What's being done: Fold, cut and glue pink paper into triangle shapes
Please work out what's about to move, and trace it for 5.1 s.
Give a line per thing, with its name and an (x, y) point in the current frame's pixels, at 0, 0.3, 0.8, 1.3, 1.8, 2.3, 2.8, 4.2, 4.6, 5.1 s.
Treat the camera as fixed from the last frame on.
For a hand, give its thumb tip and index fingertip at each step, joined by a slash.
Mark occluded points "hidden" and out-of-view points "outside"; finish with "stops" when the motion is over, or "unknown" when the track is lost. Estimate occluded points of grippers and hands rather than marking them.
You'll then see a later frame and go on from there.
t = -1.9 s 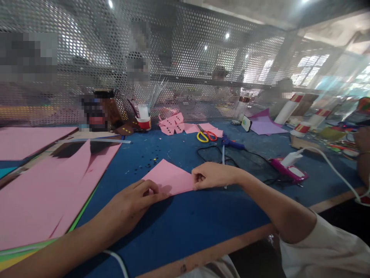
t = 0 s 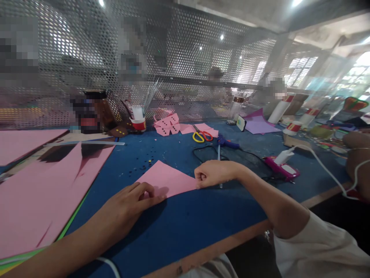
left hand: (147, 199)/(168, 196) (146, 200)/(167, 198) (145, 200)/(165, 198) (143, 203)/(164, 201) (145, 202)/(164, 201) (145, 201)/(166, 199) (147, 201)/(166, 199) (155, 197)/(154, 198) (153, 197)/(154, 198) (148, 199)/(150, 200)
right hand: (201, 188)/(203, 184) (205, 186)/(203, 184) (169, 193)/(171, 189) (169, 196)/(170, 190) (184, 192)/(174, 191) (199, 187)/(181, 189) (203, 177)/(189, 182) (175, 195)/(175, 191) stops

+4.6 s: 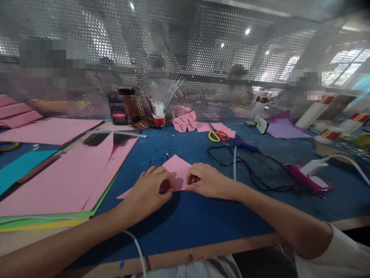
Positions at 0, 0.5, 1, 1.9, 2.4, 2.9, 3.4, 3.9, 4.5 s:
left hand: (169, 187)/(170, 188) (165, 188)/(167, 189) (163, 189)/(165, 189) (156, 191)/(159, 191) (153, 191)/(154, 191) (149, 191)/(150, 193) (141, 193)/(142, 195) (144, 193)/(142, 196) (144, 190)/(141, 195)

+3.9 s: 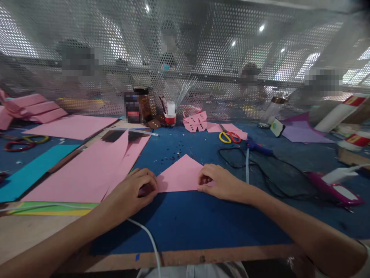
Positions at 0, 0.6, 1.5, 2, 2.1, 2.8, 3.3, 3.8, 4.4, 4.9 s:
left hand: (157, 190)/(155, 192) (157, 187)/(155, 191) (162, 188)/(153, 191) (160, 188)/(154, 190) (159, 188)/(155, 190) (154, 188)/(154, 190) (153, 188)/(151, 191) (154, 187)/(150, 191) (151, 188)/(150, 190) (150, 189)/(147, 191)

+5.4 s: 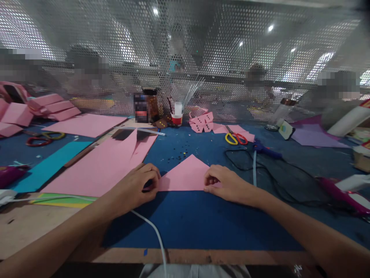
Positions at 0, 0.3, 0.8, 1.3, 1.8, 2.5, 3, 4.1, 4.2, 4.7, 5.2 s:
left hand: (157, 187)/(155, 189) (155, 187)/(155, 188) (154, 187)/(155, 188) (152, 187)/(155, 187) (149, 189)/(153, 188) (148, 189)/(150, 189) (149, 188)/(149, 189) (154, 187)/(149, 189) (154, 186)/(149, 189) (157, 187)/(148, 189) (154, 185)/(150, 187)

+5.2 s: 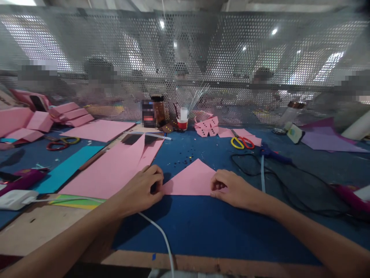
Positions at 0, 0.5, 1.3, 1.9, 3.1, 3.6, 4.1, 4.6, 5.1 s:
left hand: (161, 189)/(158, 191) (158, 190)/(158, 191) (155, 191)/(158, 191) (146, 190)/(158, 191) (170, 186)/(164, 185) (175, 194)/(178, 196) (173, 190)/(174, 194) (184, 193)/(182, 198) (180, 193)/(179, 196)

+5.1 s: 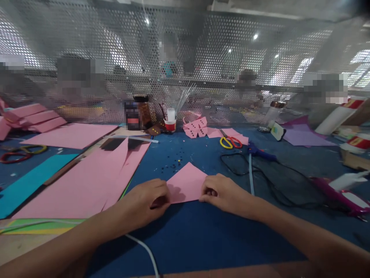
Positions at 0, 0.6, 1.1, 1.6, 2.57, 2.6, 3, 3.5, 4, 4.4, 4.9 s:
left hand: (168, 202)/(166, 206) (166, 198)/(163, 201) (168, 198)/(167, 200) (168, 198)/(181, 202) (173, 207)/(187, 203) (173, 207)/(187, 202) (175, 209)/(190, 201) (175, 209)/(190, 200) (177, 211)/(191, 202) (190, 220)/(197, 203) (190, 220)/(199, 203)
right hand: (201, 199)/(205, 198) (201, 197)/(205, 197) (201, 196)/(206, 197) (201, 197)/(206, 196) (201, 196)/(206, 196) (201, 196)/(206, 196) (201, 197)/(205, 196) (210, 197)/(210, 197) (210, 198)/(211, 196) stops

